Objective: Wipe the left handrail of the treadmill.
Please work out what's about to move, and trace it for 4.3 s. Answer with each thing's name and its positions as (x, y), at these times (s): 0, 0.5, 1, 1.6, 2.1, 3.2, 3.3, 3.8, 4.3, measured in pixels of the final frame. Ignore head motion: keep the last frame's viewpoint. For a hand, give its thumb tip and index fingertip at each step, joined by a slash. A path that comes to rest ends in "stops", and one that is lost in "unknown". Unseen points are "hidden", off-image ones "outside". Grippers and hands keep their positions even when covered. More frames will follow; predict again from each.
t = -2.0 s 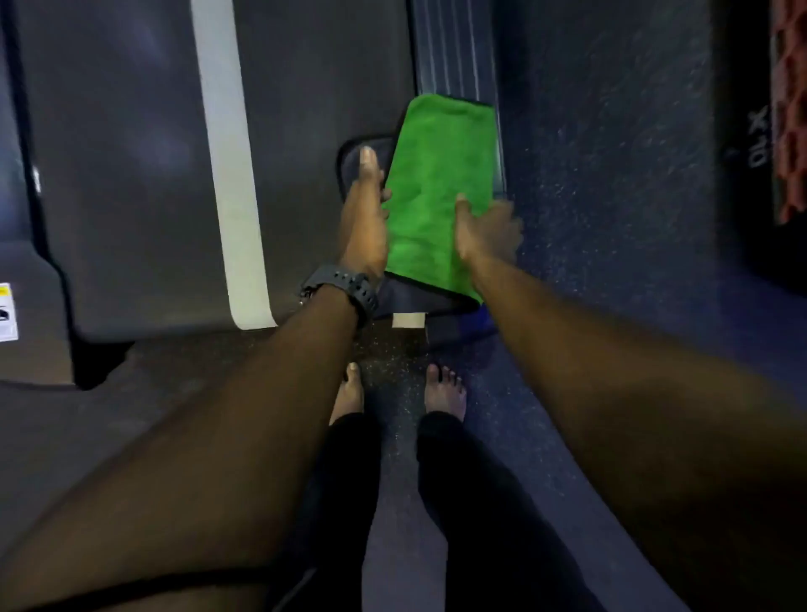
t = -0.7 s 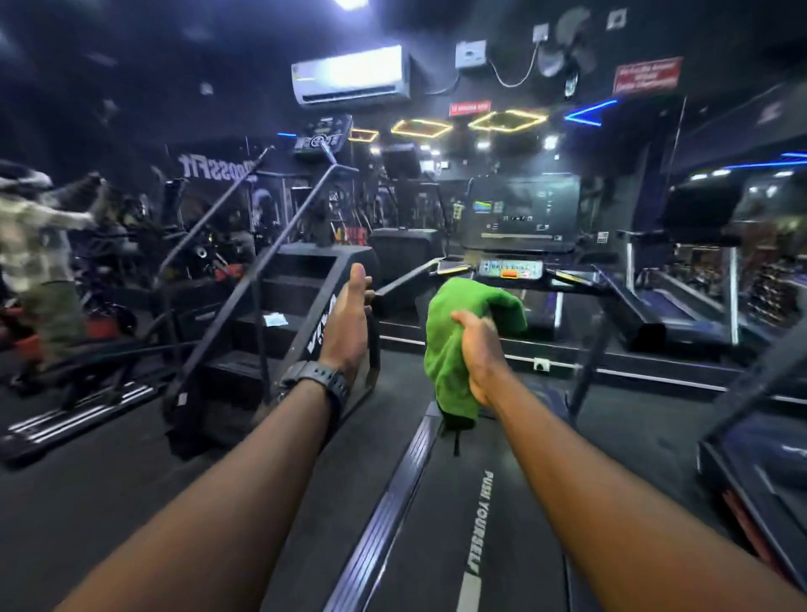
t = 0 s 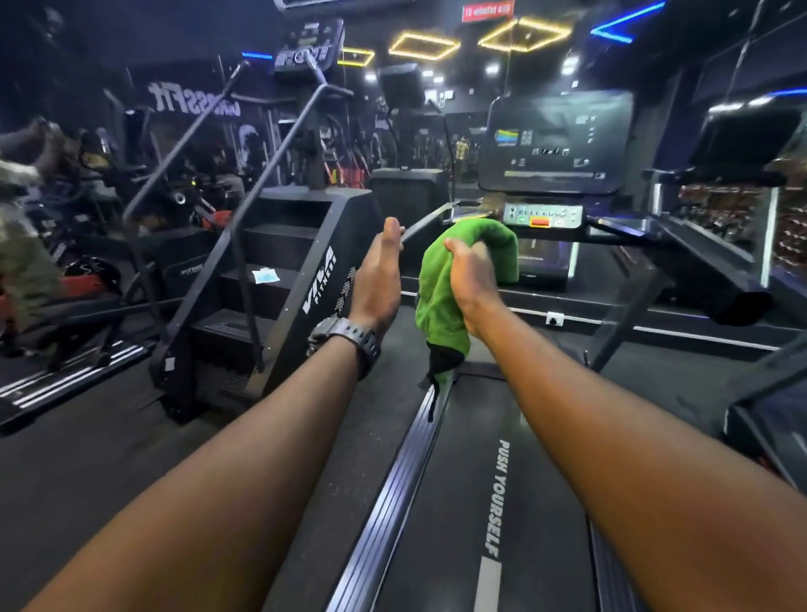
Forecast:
green microfiber towel: (449, 288) (437, 192) (410, 206) (389, 239) (393, 239) (394, 241) (393, 241) (401, 235) (409, 234)
left hand: (389, 220)/(414, 230) (390, 128)/(405, 152) (361, 177)/(379, 201) (363, 209)/(377, 244) (365, 203)/(384, 230) (365, 205)/(381, 238) (364, 204)/(381, 238) (376, 197)/(382, 229) (387, 219)/(385, 234)
right hand: (443, 236)/(441, 249) (426, 163)/(428, 174) (396, 188)/(406, 204) (370, 244)/(383, 259) (375, 240)/(385, 260) (379, 245)/(389, 260) (379, 244)/(390, 259) (387, 235)/(395, 248) (393, 233)/(390, 244)

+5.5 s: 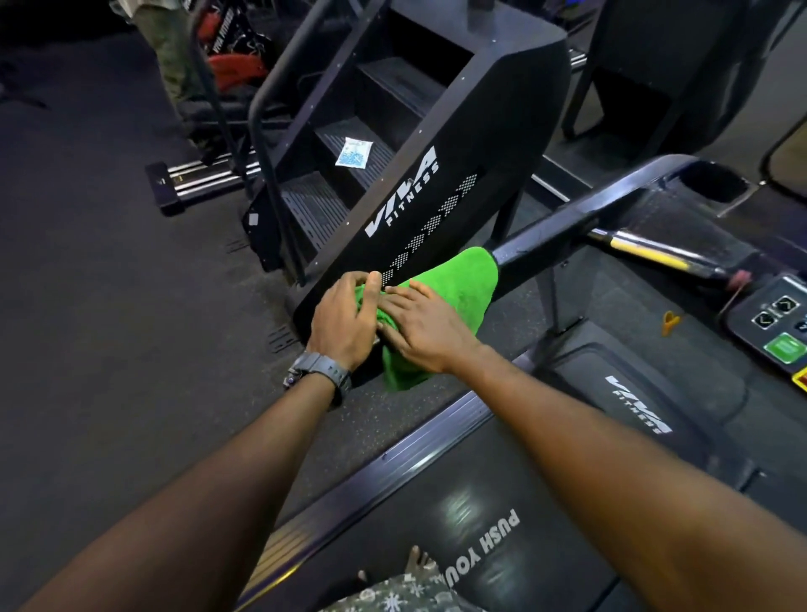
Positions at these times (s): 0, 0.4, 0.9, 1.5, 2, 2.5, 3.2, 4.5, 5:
green microfiber towel: (435, 307) (442, 302) (440, 307) (433, 312) (405, 248) (422, 299) (446, 293) (502, 256) (526, 240)
left hand: (376, 274)/(376, 283) (371, 270)/(368, 290) (359, 274)/(357, 298) (358, 282)/(361, 299) (347, 267)/(343, 268) (392, 281)/(370, 267) (429, 271)/(408, 259) (497, 269)/(459, 246) (561, 249)/(507, 251)
right hand: (382, 315)/(379, 294) (382, 309)/(386, 281) (371, 304)/(368, 283) (404, 339)/(386, 296) (411, 186)/(429, 204) (422, 255)/(426, 244) (418, 277)/(437, 262) (477, 270)/(475, 242) (522, 249)/(516, 226)

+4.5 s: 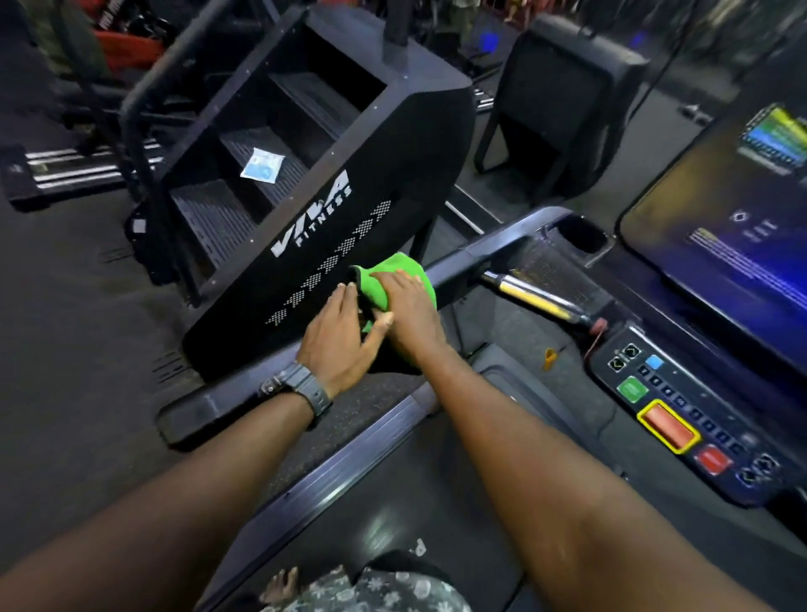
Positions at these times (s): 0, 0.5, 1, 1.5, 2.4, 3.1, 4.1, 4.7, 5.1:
green microfiber towel: (396, 298) (421, 280) (438, 279) (445, 280) (432, 286) (413, 299) (311, 354) (258, 386) (244, 374)
left hand: (386, 316)/(351, 286) (448, 296)/(400, 293) (444, 299)/(406, 300) (429, 307)/(405, 299) (419, 311)/(405, 301) (345, 358)/(334, 347) (216, 404)/(230, 403) (134, 439)/(183, 427) (145, 416)/(192, 402)
right hand: (370, 312)/(369, 282) (416, 290)/(412, 266) (415, 283)/(412, 260) (430, 284)/(424, 260) (415, 296)/(405, 270) (370, 320)/(367, 293) (264, 362)/(277, 331) (225, 389)/(260, 356) (217, 354)/(242, 348)

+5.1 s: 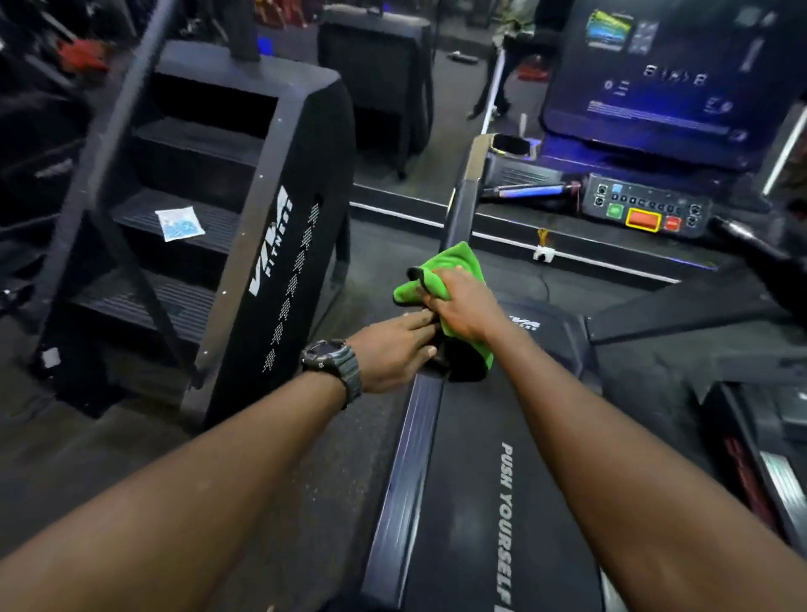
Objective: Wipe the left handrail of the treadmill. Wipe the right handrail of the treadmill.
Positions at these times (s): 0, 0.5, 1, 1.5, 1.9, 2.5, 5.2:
green microfiber towel: (451, 298) (437, 308) (428, 359) (394, 359) (410, 368) (415, 362) hidden
left hand: (434, 342)/(430, 337) (413, 340)/(432, 327) (389, 338)/(417, 334) (391, 319)/(430, 325) (399, 320)/(436, 331) (417, 309)/(437, 313) (444, 202)/(465, 205)
right hand: (427, 295)/(430, 288) (415, 295)/(411, 293) (405, 348)/(441, 338) (404, 347)/(455, 360) (447, 369)/(430, 360) (437, 373)/(444, 351) unknown

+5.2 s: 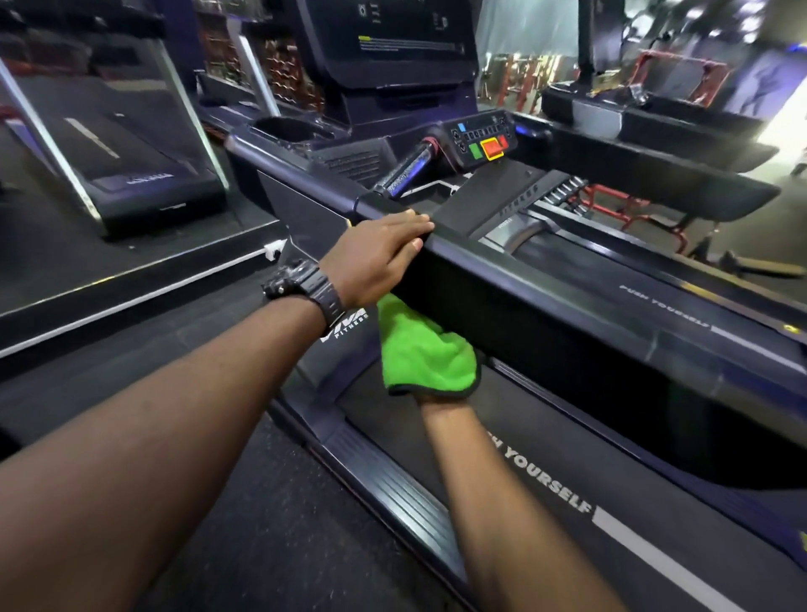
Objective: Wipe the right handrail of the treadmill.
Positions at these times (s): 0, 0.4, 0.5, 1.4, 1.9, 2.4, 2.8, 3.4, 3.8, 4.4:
green microfiber towel: hidden (482, 394) (529, 437) outside (685, 440) (651, 450) (595, 397) (547, 353) (505, 339) (467, 306)
left hand: (417, 242)/(428, 227) (564, 295)/(552, 286) (633, 338)/(613, 317) (660, 366)/(663, 328) (615, 350)/(633, 323) (553, 324)/(572, 292) (502, 297)/(518, 269) (463, 275)/(472, 249) (452, 240)/(457, 234) (424, 217)/(423, 228)

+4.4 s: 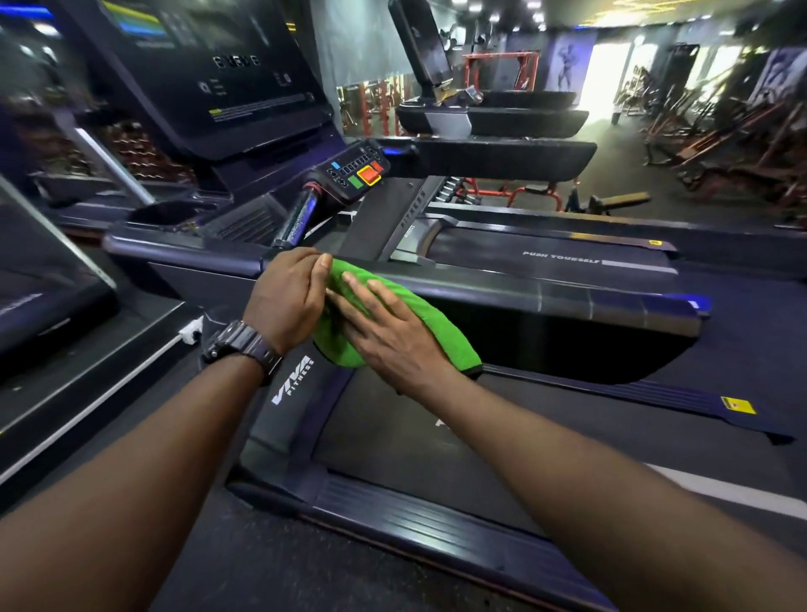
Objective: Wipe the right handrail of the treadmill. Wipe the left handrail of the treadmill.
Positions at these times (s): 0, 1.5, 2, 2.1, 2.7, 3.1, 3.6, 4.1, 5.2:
green microfiber towel: (388, 318) (366, 328) (483, 322) (519, 325) (672, 323) (650, 302) (634, 312) (633, 287) (496, 292)
left hand: (323, 256)/(327, 265) (299, 227)/(316, 260) (432, 255)/(416, 290) (475, 264)/(459, 293) (660, 304)/(609, 312) (718, 308)/(649, 309) (687, 271)/(635, 289) (672, 243)/(577, 260) (526, 219)/(487, 257)
right hand: (358, 329)/(340, 309) (334, 340)/(323, 335) (472, 361)/(434, 319) (505, 363)/(463, 315) (654, 322)/(619, 281) (666, 297)/(603, 314) (640, 283)/(609, 312) (640, 253)/(604, 294) (492, 265)/(479, 319)

